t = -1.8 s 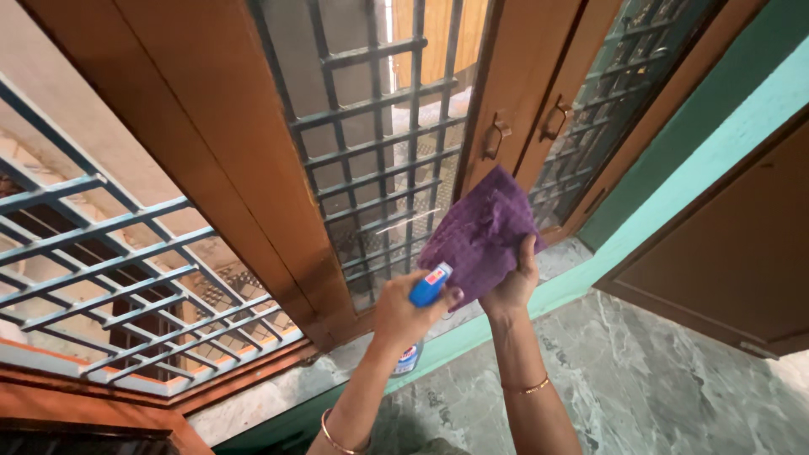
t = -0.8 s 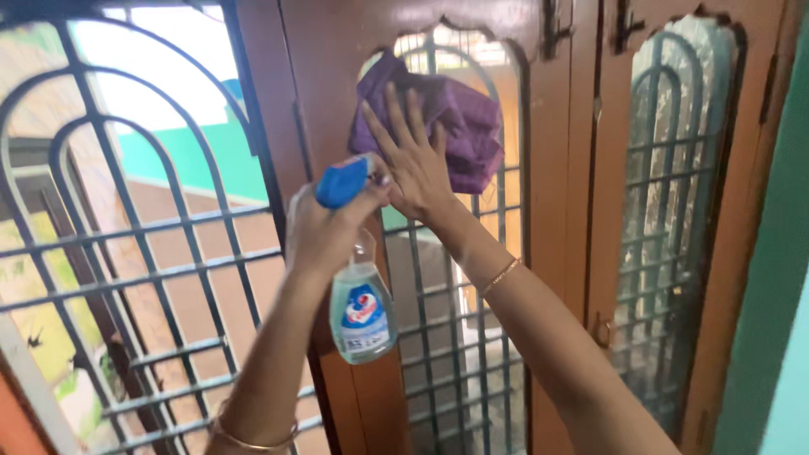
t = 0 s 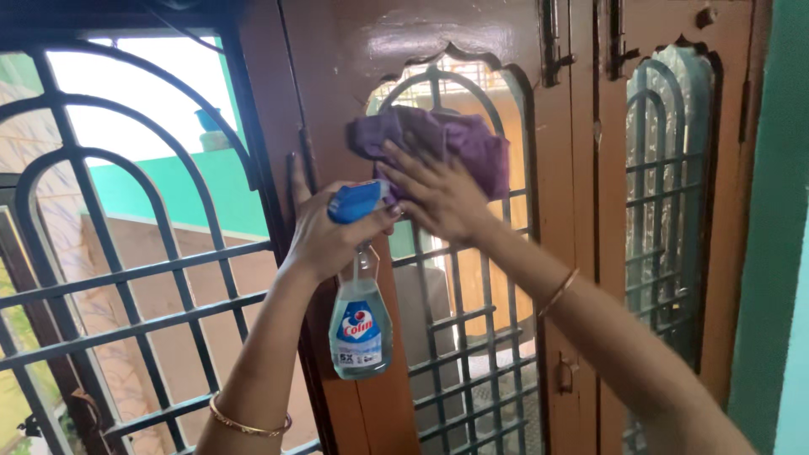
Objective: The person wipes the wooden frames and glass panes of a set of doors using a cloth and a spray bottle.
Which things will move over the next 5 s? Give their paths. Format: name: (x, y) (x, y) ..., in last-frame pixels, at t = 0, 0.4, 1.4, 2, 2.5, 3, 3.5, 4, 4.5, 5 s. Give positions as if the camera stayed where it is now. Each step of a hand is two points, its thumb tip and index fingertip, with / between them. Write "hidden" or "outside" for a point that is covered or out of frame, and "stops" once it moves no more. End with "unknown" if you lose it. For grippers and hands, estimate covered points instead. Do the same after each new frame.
spray bottle with blue nozzle: (360, 300) (366, 299) (348, 307) (356, 314) (361, 311) (362, 313) (357, 314) (354, 318) (354, 315) (366, 376)
purple cloth: (432, 152) (438, 134) (431, 300) (421, 247) (509, 155) (467, 173) (444, 213) (424, 201) (417, 174) (426, 336)
left hand: (393, 212)/(372, 192) (400, 216)/(385, 209) (367, 228)/(353, 222) (380, 234)/(362, 222) (388, 227)/(363, 217) (390, 231)/(365, 227) (387, 234)/(359, 220) (380, 240)/(354, 223) (379, 237)/(355, 228) (384, 308)/(367, 281)
right hand: (398, 197)/(384, 152) (386, 165)/(390, 117) (392, 333)/(374, 291) (386, 271)/(373, 225) (464, 154)/(490, 113) (435, 201)/(432, 165) (419, 249)/(395, 207) (379, 229)/(383, 183) (377, 218)/(374, 160) (394, 360)/(380, 319)

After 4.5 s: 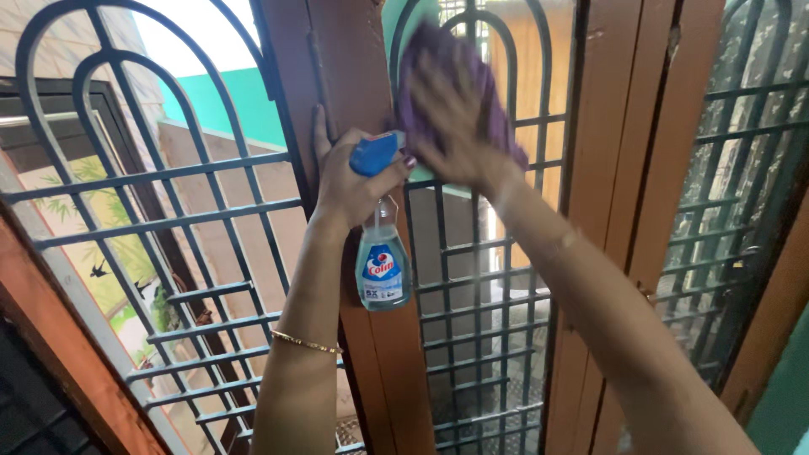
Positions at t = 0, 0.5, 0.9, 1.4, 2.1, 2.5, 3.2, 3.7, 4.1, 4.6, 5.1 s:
spray bottle with blue nozzle: (380, 239) (388, 296) (387, 306) (389, 311) (388, 307) (383, 308) (378, 304) (380, 312) (385, 314) (389, 315) (375, 404)
purple cloth: (458, 99) (451, 267) (504, 49) (524, 270) (445, 54) (461, 291) (443, 336) (502, 118) (515, 347) (469, 185) (452, 317)
left hand: (410, 164)/(388, 154) (410, 235)/(396, 208) (419, 254)/(411, 253) (430, 256)/(422, 252) (427, 257)/(420, 246) (419, 256)/(411, 242) (411, 252)/(409, 253) (417, 257)/(409, 256) (423, 257)/(416, 258) (427, 263)/(421, 256) (404, 355)/(393, 348)
right hand: (412, 144)/(413, 80) (418, 285)/(407, 246) (462, 113)/(458, 58) (487, 264)/(510, 224) (395, 58)/(420, 2) (432, 296)/(418, 256) (418, 354)/(406, 321) (461, 152)/(475, 93) (479, 357)/(501, 320) (427, 196)/(448, 151) (448, 297)/(426, 293)

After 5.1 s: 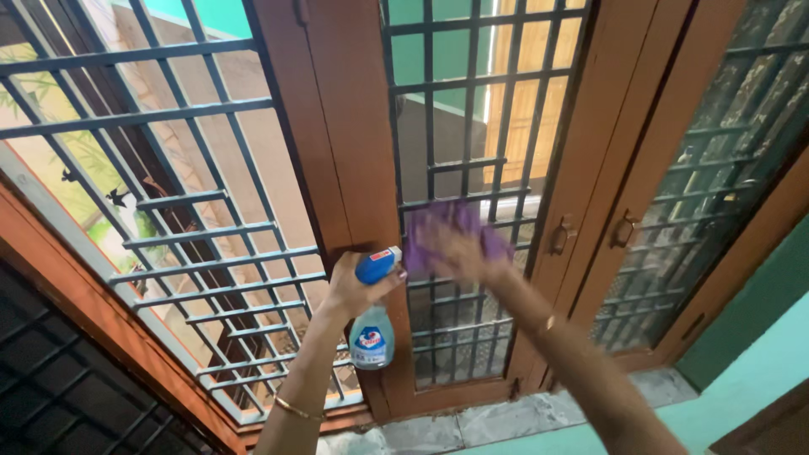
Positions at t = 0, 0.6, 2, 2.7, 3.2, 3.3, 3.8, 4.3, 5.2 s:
spray bottle with blue nozzle: (372, 322) (375, 310) (380, 304) (381, 313) (389, 355) (389, 356) (390, 347) (392, 340) (391, 349)
purple cloth: (455, 240) (450, 301) (498, 161) (473, 205) (475, 356) (483, 326) (500, 300) (463, 356) (474, 334)
left hand: (402, 277)/(391, 269) (404, 263)/(395, 253) (405, 261)/(399, 261) (404, 276)/(393, 270) (415, 321)/(399, 313) (416, 321)/(397, 311) (416, 316)/(405, 306) stops
right hand: (452, 218)/(429, 215) (430, 320)/(420, 298) (449, 172)/(485, 135) (444, 226)/(459, 189) (453, 362)/(462, 338) (459, 334)/(475, 307) (479, 301)/(502, 284) (459, 341)/(483, 351) (455, 332)/(456, 336)

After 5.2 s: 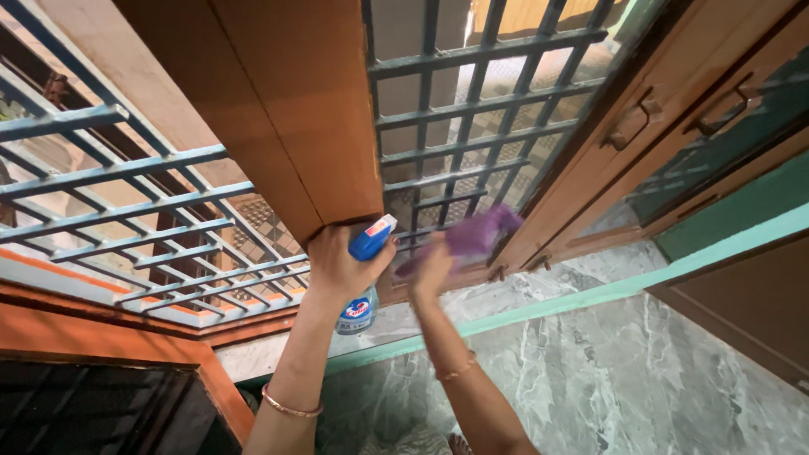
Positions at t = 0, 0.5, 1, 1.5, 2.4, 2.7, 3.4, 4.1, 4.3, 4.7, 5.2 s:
purple cloth: (465, 238) (475, 272) (514, 230) (475, 248) (473, 248) (485, 239) (476, 230) (476, 210) (561, 166) (471, 175) (534, 99)
left hand: (394, 242)/(373, 224) (396, 239)/(365, 229) (393, 242)/(365, 229) (392, 244)/(378, 229) (391, 241)/(371, 219) (392, 242)/(377, 224) (390, 241)/(375, 227) (393, 241)/(366, 225) (389, 243)/(369, 223) (387, 244)/(364, 226) (382, 243)/(358, 216)
right hand: (442, 237)/(441, 239) (454, 260)/(457, 257) (469, 225)/(498, 211) (468, 248)/(482, 234) (480, 241)/(481, 232) (501, 229)/(512, 216) (484, 227)/(493, 211) (473, 213)/(473, 198) (581, 166)/(589, 152) (452, 185)/(424, 158) (487, 111)/(524, 52)

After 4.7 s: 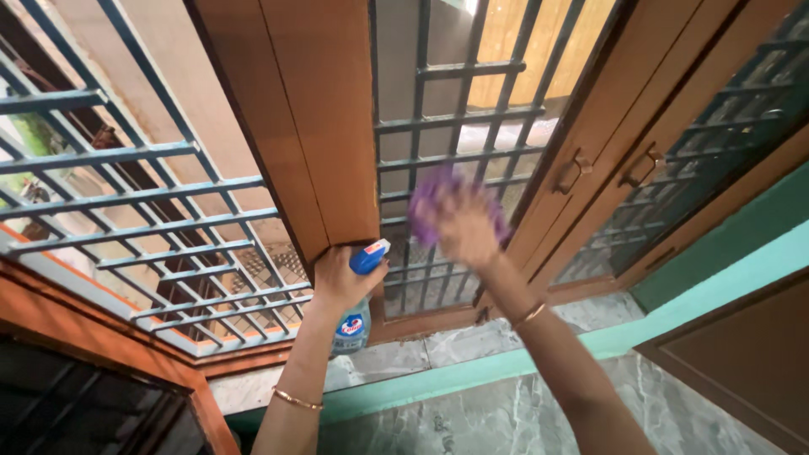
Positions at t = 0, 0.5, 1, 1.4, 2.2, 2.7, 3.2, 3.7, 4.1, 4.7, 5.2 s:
spray bottle with blue nozzle: (353, 312) (351, 310) (345, 282) (355, 283) (326, 353) (321, 369) (309, 388) (319, 386) (324, 389) (327, 391) (325, 382)
purple cloth: (455, 210) (499, 149) (421, 305) (472, 264) (384, 279) (366, 296) (339, 321) (349, 325) (381, 318) (320, 319) (332, 289)
left hand: (385, 265)/(365, 250) (381, 263)/(361, 241) (374, 246)/(366, 234) (378, 252)/(370, 244) (329, 327)/(323, 326) (323, 339)/(318, 347) (316, 362)/(313, 373) (327, 365)/(324, 373) (332, 367)/(327, 374) (335, 368)/(331, 371) (332, 355)/(326, 366)
right hand: (439, 219)/(417, 195) (465, 157)/(490, 116) (405, 315)/(387, 301) (460, 277)/(462, 257) (362, 304)/(360, 284) (365, 309)/(346, 303) (325, 306)/(299, 321) (328, 318)/(319, 322) (368, 312)/(358, 319) (313, 309)/(294, 312) (333, 316)/(322, 306)

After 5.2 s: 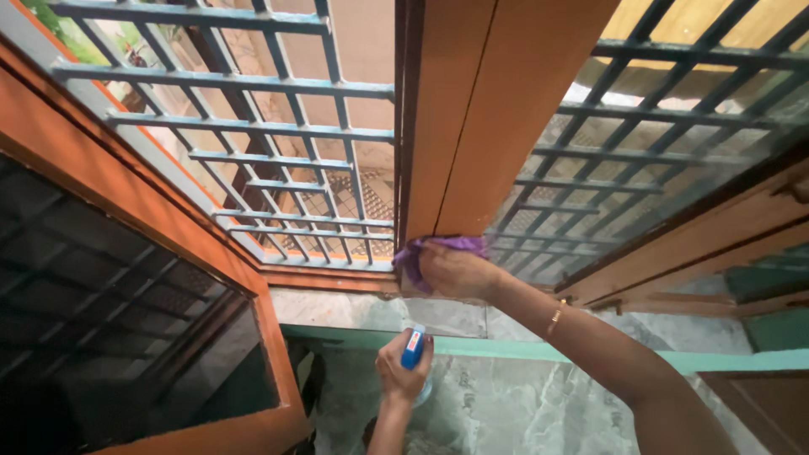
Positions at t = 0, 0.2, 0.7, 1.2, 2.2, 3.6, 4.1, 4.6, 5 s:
spray bottle with blue nozzle: (416, 363) (416, 362) (419, 368) (403, 384) (398, 224) hidden outside outside outside
purple cloth: (436, 257) (419, 261) (448, 197) (438, 211) hidden hidden hidden hidden hidden
left hand: (429, 335)/(419, 344) (431, 337)/(422, 343) (436, 333)/(422, 340) (426, 328)/(414, 324) unknown
right hand: (432, 288)/(421, 272) (422, 280)/(402, 262) (443, 230)/(415, 209) (449, 230)/(406, 211) unknown

